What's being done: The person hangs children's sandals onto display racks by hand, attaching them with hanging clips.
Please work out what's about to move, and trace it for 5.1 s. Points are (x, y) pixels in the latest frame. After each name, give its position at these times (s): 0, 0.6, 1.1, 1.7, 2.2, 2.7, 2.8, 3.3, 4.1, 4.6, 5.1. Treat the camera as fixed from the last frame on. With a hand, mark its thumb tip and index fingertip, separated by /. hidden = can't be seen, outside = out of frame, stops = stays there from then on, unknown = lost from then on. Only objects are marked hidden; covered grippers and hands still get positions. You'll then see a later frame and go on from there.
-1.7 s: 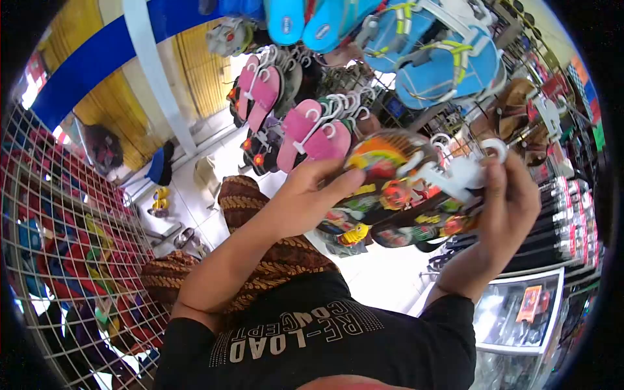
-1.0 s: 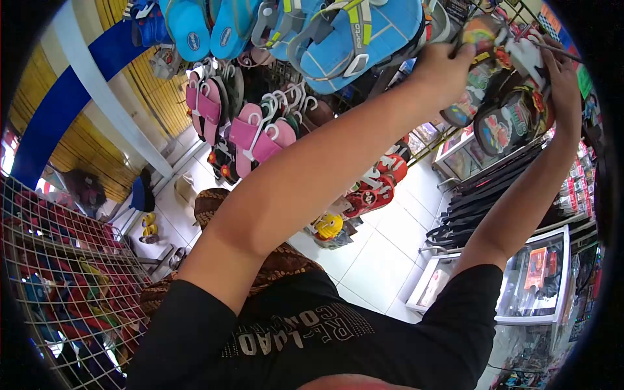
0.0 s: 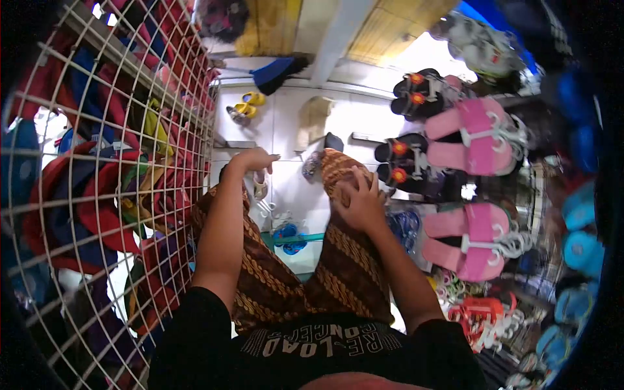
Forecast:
pair of yellow children's clogs: (249, 104) (249, 104) (285, 137) (278, 111) (276, 106) (268, 109) (267, 109) (258, 116) (244, 118) (265, 124) (331, 234)
white plastic sandal hanger: hidden hidden hidden hidden hidden hidden hidden (284, 214) (274, 212) (291, 177) (326, 205)
small purple patterned sandal: (237, 116) (237, 116) (267, 139) (313, 167) stops
left hand: (278, 156)/(268, 170) (273, 121)/(268, 126) (254, 126)/(249, 132) (255, 101)/(258, 113) (260, 94)/(263, 102) (252, 94)/(258, 100) (257, 97)/(259, 98) (238, 102)/(239, 101) (227, 108)/(233, 110) (248, 120)/(248, 120) (325, 245)/(325, 230)
right hand: (338, 205)/(343, 185) (248, 122)/(240, 102) (269, 147)/(279, 138) (277, 126)/(283, 113) (279, 95)/(294, 78) (293, 98)/(293, 96) (292, 119)/(290, 123) (296, 216)/(296, 216) (281, 213)/(281, 213) (303, 157)/(298, 154) (356, 214)/(346, 211)

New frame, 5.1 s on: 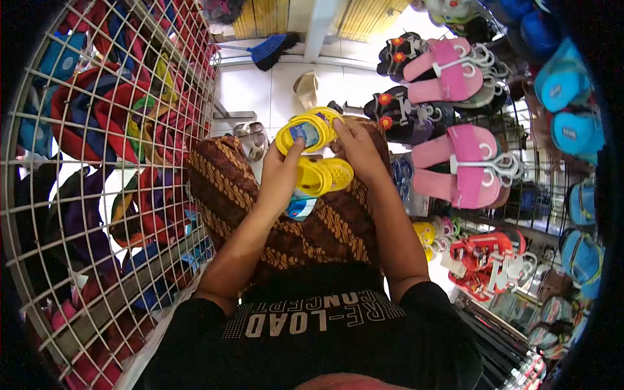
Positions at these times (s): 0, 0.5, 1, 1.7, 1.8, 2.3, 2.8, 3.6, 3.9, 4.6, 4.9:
pair of yellow children's clogs: (314, 151) (302, 165) (313, 166) (300, 164) (292, 164) (280, 167) (303, 168) (312, 188) (311, 186) (310, 182) (316, 184)
white plastic sandal hanger: (312, 138) (371, 158) (303, 164) (297, 163) (294, 161) (301, 165) (323, 150) (299, 198) (298, 197) (306, 190) (321, 186)
left hand: (301, 139)/(303, 131) (285, 157)/(288, 149) (295, 163)/(295, 148) (268, 161)/(271, 148) (260, 159)/(265, 146) (247, 155)/(254, 143) (274, 168)/(273, 155) (290, 169)/(284, 141) (286, 167)/(286, 137) (281, 171)/(285, 150) (280, 181)/(291, 168)
right hand: (333, 124)/(327, 129) (422, 142)/(409, 143) (357, 163)/(352, 159) (352, 159)/(351, 165) (350, 163)/(350, 167) (349, 166)/(353, 164) (368, 137)/(358, 148) (334, 144)/(334, 157) (333, 147)/(337, 157) (346, 145)/(346, 150) (363, 140)/(361, 147)

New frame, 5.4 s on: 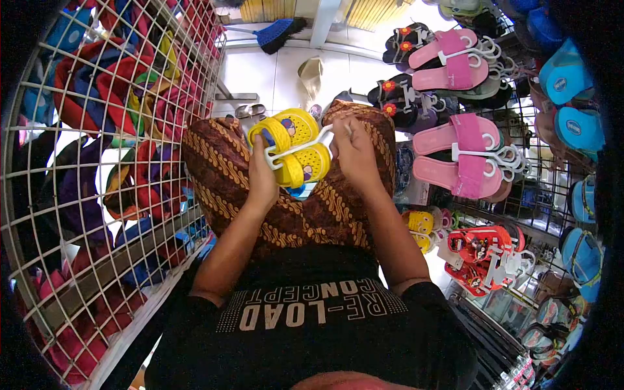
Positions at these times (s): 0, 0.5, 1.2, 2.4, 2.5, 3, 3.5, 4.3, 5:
pair of yellow children's clogs: (291, 148) (290, 154) (288, 156) (318, 185) (318, 180) (355, 140) (487, 176) hidden (561, 338)
white plastic sandal hanger: (298, 147) (301, 154) (300, 156) (329, 178) (326, 168) (350, 123) (479, 144) hidden hidden
left hand: (259, 136)/(280, 129) (264, 139)/(273, 134) (265, 144)/(267, 138) (292, 191)/(314, 171) (285, 186)/(312, 168) (322, 160)/(333, 130) (450, 164)/(463, 132) (524, 312)/(530, 307) (305, 62)/(300, 69)
right hand: (338, 120)/(336, 136) (340, 138)/(336, 150) (338, 142)/(340, 156) (347, 151)/(352, 139) (358, 154)/(363, 141) (352, 167)/(381, 141) (440, 198)/(484, 184) unknown

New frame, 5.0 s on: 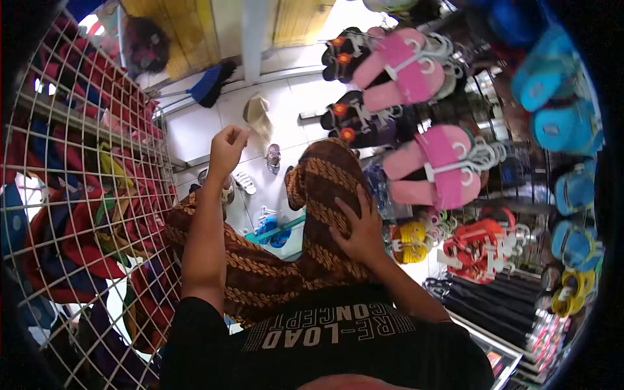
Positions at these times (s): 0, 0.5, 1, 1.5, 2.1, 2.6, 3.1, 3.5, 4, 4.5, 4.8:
pair of blue children's flip-flops: (273, 232) (273, 232) (273, 232) (265, 230) (252, 199) (255, 203) (242, 187) (246, 192) (211, 131) (200, 95) (192, 95)
left hand: (250, 132)/(247, 140) (225, 117)/(223, 127) (186, 107)/(190, 111) (181, 116)/(186, 116) (184, 116)/(189, 116) (185, 115)/(190, 116) (185, 117)/(190, 117) (187, 115)/(191, 116) (184, 109)/(190, 114) (202, 112)/(199, 107) (181, 107)/(194, 98)
right hand: (333, 230)/(337, 199) (270, 135)/(276, 129) (270, 147)/(275, 144) (261, 226)/(266, 221) (264, 175)/(269, 174) (258, 216)/(264, 211) (253, 202)/(250, 195) (258, 198)/(260, 200) (230, 136)/(236, 134) (221, 94)/(227, 97) (208, 103)/(215, 100)

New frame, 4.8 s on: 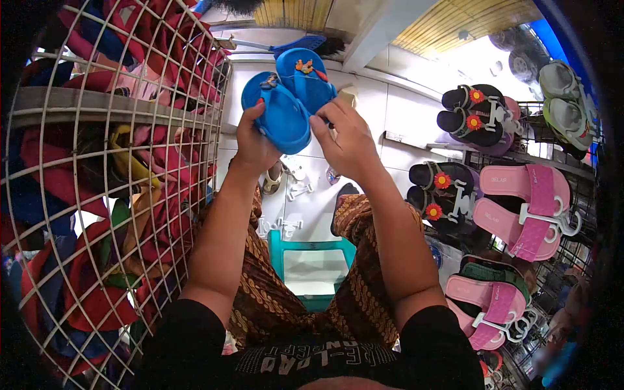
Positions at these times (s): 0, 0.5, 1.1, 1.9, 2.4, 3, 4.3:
pair of blue children's flip-flops: (290, 99) (284, 110) (259, 104) (228, 124) (226, 126) (340, 136) (339, 148)
left hand: (263, 104)/(286, 92) (226, 96)/(278, 86) (221, 90)/(258, 69) (205, 100)/(235, 82) (202, 112)/(230, 95) (316, 105)/(352, 106) (324, 127)/(354, 129)
right hand: (311, 125)/(321, 119) (308, 134)/(322, 128) (336, 115)/(343, 111) (302, 195)/(305, 193) (284, 197)/(287, 187) (303, 157)/(314, 142) (321, 166)/(330, 157)

